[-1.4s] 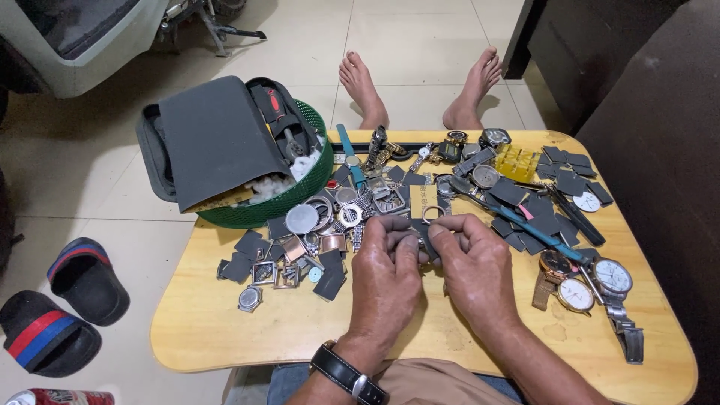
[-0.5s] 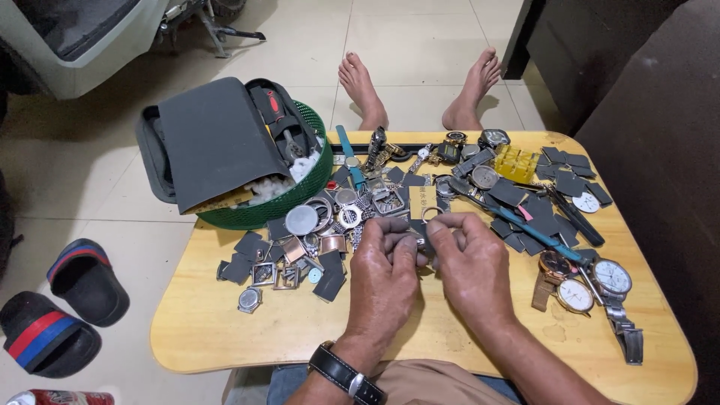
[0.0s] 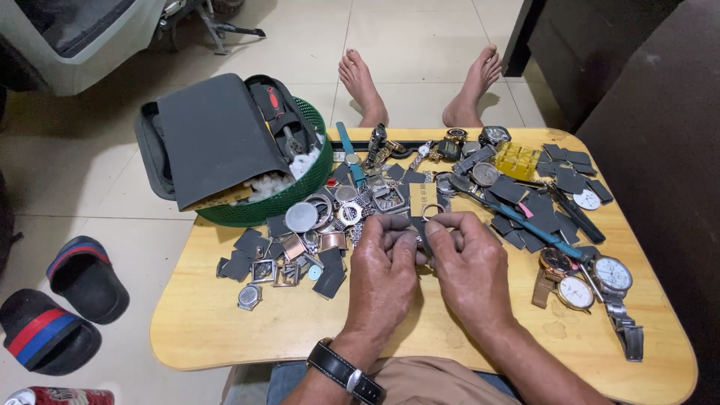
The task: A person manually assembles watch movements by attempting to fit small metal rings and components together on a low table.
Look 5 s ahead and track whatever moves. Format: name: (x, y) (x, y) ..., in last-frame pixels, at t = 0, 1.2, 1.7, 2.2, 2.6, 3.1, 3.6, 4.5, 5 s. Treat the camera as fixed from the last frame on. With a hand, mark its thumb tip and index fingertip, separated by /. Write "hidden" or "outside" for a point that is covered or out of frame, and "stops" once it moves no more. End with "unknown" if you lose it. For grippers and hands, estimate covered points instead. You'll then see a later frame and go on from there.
small dark sandpaper piece: (420, 227) (434, 231) (424, 230) (424, 235) (426, 229) stops
left hand: (414, 241)/(412, 226) (427, 253)/(430, 251) (424, 252)/(425, 253) (422, 255)/(428, 247) (427, 254)/(428, 250) (425, 255)/(428, 245) (424, 253)/(425, 240) (413, 244)/(414, 231) (414, 247)/(417, 233)

